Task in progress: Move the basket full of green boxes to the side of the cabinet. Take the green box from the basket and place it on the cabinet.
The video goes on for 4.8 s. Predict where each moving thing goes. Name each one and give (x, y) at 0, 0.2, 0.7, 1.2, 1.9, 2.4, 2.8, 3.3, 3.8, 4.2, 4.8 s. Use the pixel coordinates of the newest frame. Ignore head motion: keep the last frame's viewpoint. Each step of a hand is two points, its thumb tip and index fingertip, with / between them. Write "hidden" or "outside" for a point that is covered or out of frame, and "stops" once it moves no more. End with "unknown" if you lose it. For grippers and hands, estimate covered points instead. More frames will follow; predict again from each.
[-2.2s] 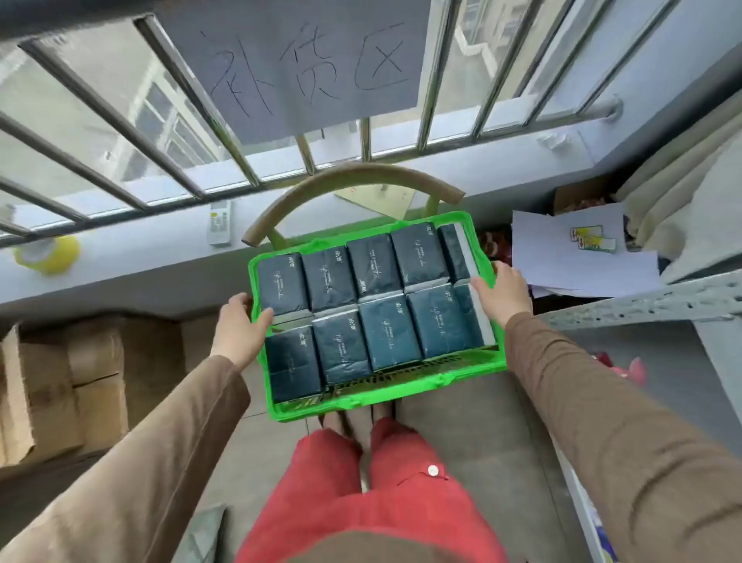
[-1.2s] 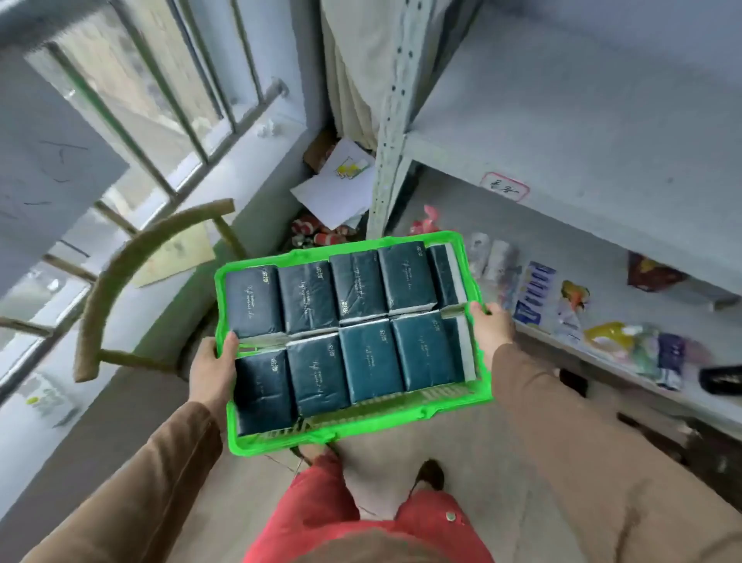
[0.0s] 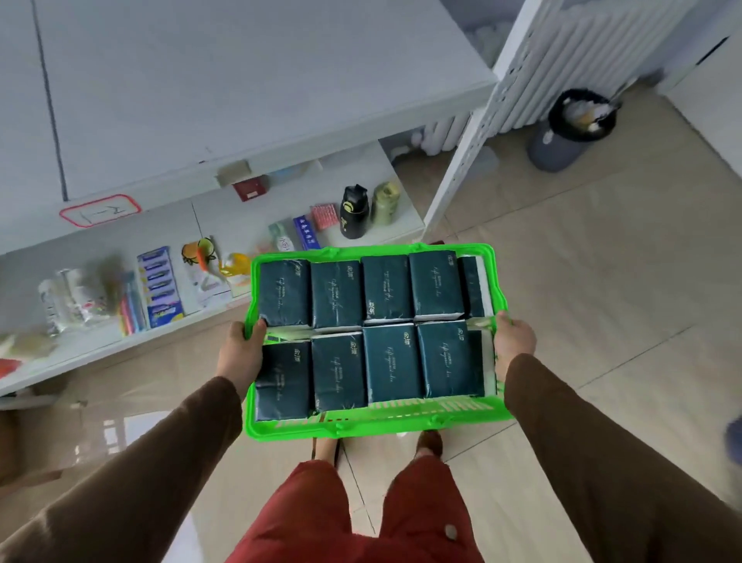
green plastic basket: (377, 340) (412, 318) (428, 280) (430, 276) stops
dark green box: (284, 293) (284, 293) (284, 293) (284, 293) (379, 257) (380, 258) (337, 252) outside outside outside outside
dark green box: (336, 294) (336, 294) (336, 294) (336, 294) (407, 234) (407, 232) (372, 216) outside outside outside outside
left hand: (263, 319)/(257, 338) (317, 300)/(312, 317) (357, 275)/(357, 288) (366, 276)/(362, 286) (377, 269)/(380, 224) (379, 259)/(376, 219) (324, 262)/(317, 230) outside outside outside outside
right hand: (501, 311)/(493, 328) (530, 273)/(523, 290) (522, 224)/(515, 236) (511, 224)/(517, 227) (401, 257)/(417, 227) (404, 248)/(419, 236) (381, 245)/(391, 215) outside outside outside outside

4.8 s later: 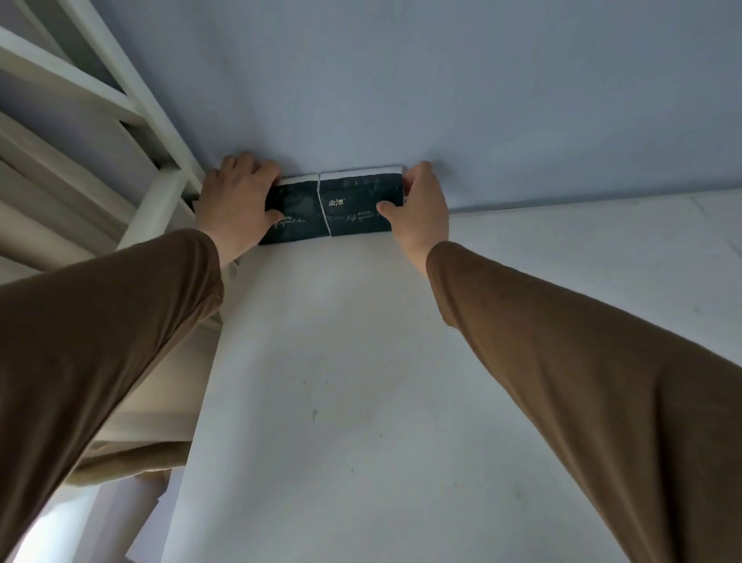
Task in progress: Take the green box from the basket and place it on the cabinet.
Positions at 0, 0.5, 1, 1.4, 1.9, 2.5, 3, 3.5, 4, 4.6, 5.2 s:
dark green box: outside outside outside outside outside outside outside outside outside (293, 282) (286, 233)
dark green box: outside outside outside outside outside outside outside outside outside (397, 259) (363, 224)
left hand: (276, 216)/(268, 188) (373, 286)/(371, 239) outside outside outside outside outside outside outside (281, 303)/(271, 266) (274, 248)/(257, 209)
right hand: (382, 204)/(402, 185) (504, 274)/(509, 248) outside unknown

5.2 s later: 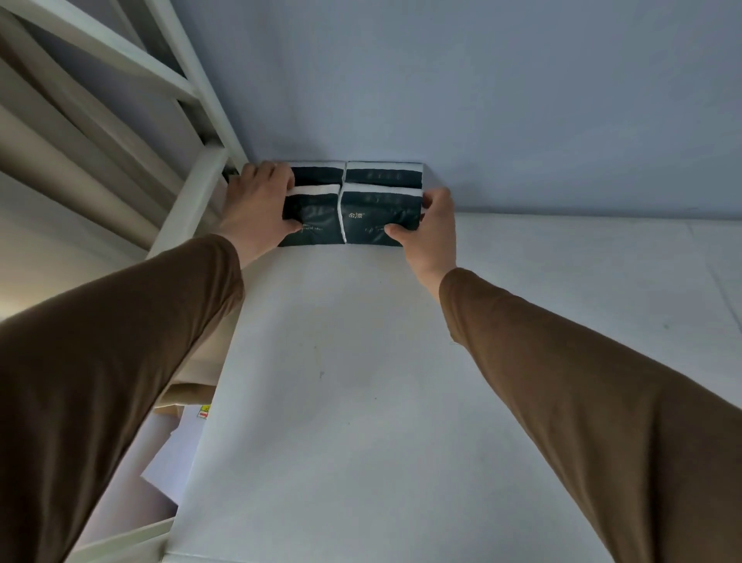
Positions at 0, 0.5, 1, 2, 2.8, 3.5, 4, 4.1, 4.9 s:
dark green box: outside outside outside outside outside outside outside outside (308, 284)
dark green box: outside outside outside outside outside outside outside outside (398, 279)
left hand: (299, 228)/(288, 191) (349, 263)/(346, 212) outside outside outside outside outside outside (293, 293)/(284, 252)
right hand: (389, 229)/(420, 205) (452, 271)/(473, 240) outside outside outside outside outside outside (408, 286)/(437, 255)

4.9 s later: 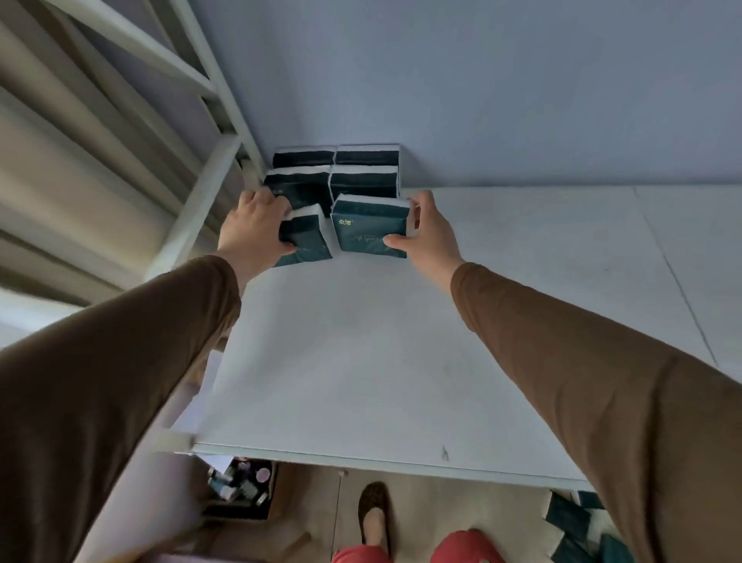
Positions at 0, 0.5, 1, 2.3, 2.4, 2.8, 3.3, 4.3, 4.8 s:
dark green box: (304, 236) (307, 211) (293, 208) stops
dark green box: (372, 225) (363, 211) stops
dark green box: outside outside outside outside outside outside outside outside (436, 391)
dark green box: outside outside outside outside outside outside outside outside (592, 378)
left hand: (293, 248)/(285, 215) (298, 223)/(298, 186) (417, 252)/(434, 210) outside outside outside outside outside (407, 399)/(391, 349)
right hand: (386, 239)/(409, 213) (370, 220)/(396, 197) (499, 277)/(518, 247) outside outside outside outside outside (596, 381)/(618, 334)

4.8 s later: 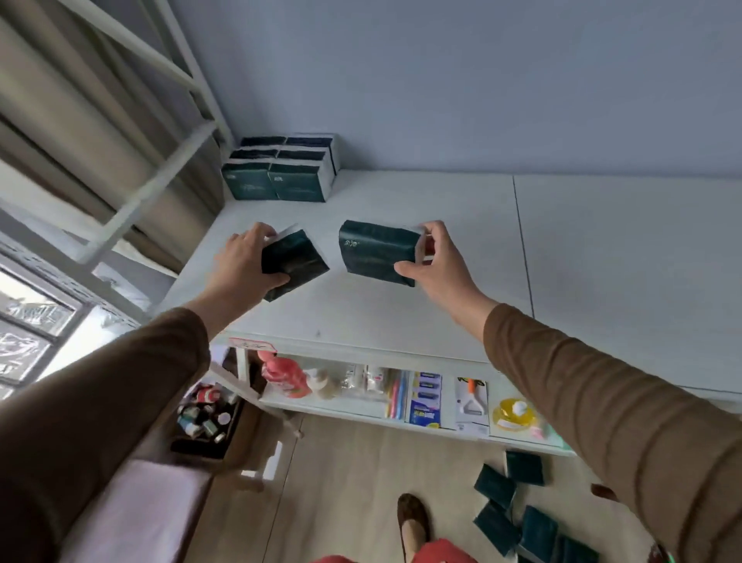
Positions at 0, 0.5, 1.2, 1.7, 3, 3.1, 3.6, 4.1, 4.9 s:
dark green box: (292, 263) (248, 201) (248, 191) (238, 192) stops
dark green box: (380, 252) (295, 201) (286, 191) (294, 192) stops
dark green box: outside outside outside outside outside outside outside outside (634, 498)
dark green box: outside outside outside outside outside outside outside outside (714, 456)
left hand: (283, 279)/(272, 242) (240, 211)/(237, 189) (245, 202)/(242, 174) (340, 236)/(353, 203) outside outside outside outside (611, 514)/(588, 463)
right hand: (396, 265)/(415, 237) (307, 212)/(324, 197) (300, 200)/(318, 182) (391, 255)/(402, 237) outside outside outside outside outside

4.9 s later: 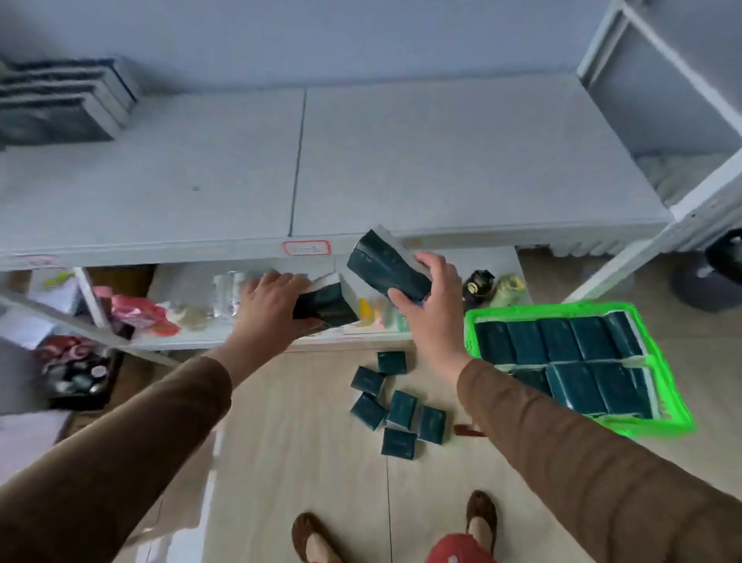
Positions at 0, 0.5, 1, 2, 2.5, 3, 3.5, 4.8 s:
dark green box: (327, 302) (63, 213) (16, 149) (5, 136) stops
dark green box: (390, 267) (140, 186) (64, 129) (73, 132) stops
dark green box: (575, 388) (575, 388) (575, 388) (575, 388) (575, 388) (575, 388) (575, 388) (512, 333)
dark green box: (617, 388) (617, 388) (617, 388) (617, 388) (617, 388) (617, 388) (617, 388) (591, 317)
left hand: (321, 320)/(307, 289) (50, 230)/(26, 200) (2, 156)/outside (19, 129)/(19, 92) (230, 198)/(246, 171) (429, 355)/(451, 331) (550, 373)/(577, 363) (508, 353)/(506, 316)
right hand: (393, 293)/(413, 262) (151, 204)/(173, 168) (78, 140)/(94, 115) (85, 135)/(112, 112) (279, 224)/(302, 209) (503, 406)/(525, 396) (619, 421)/(642, 413) (587, 344)/(624, 324)

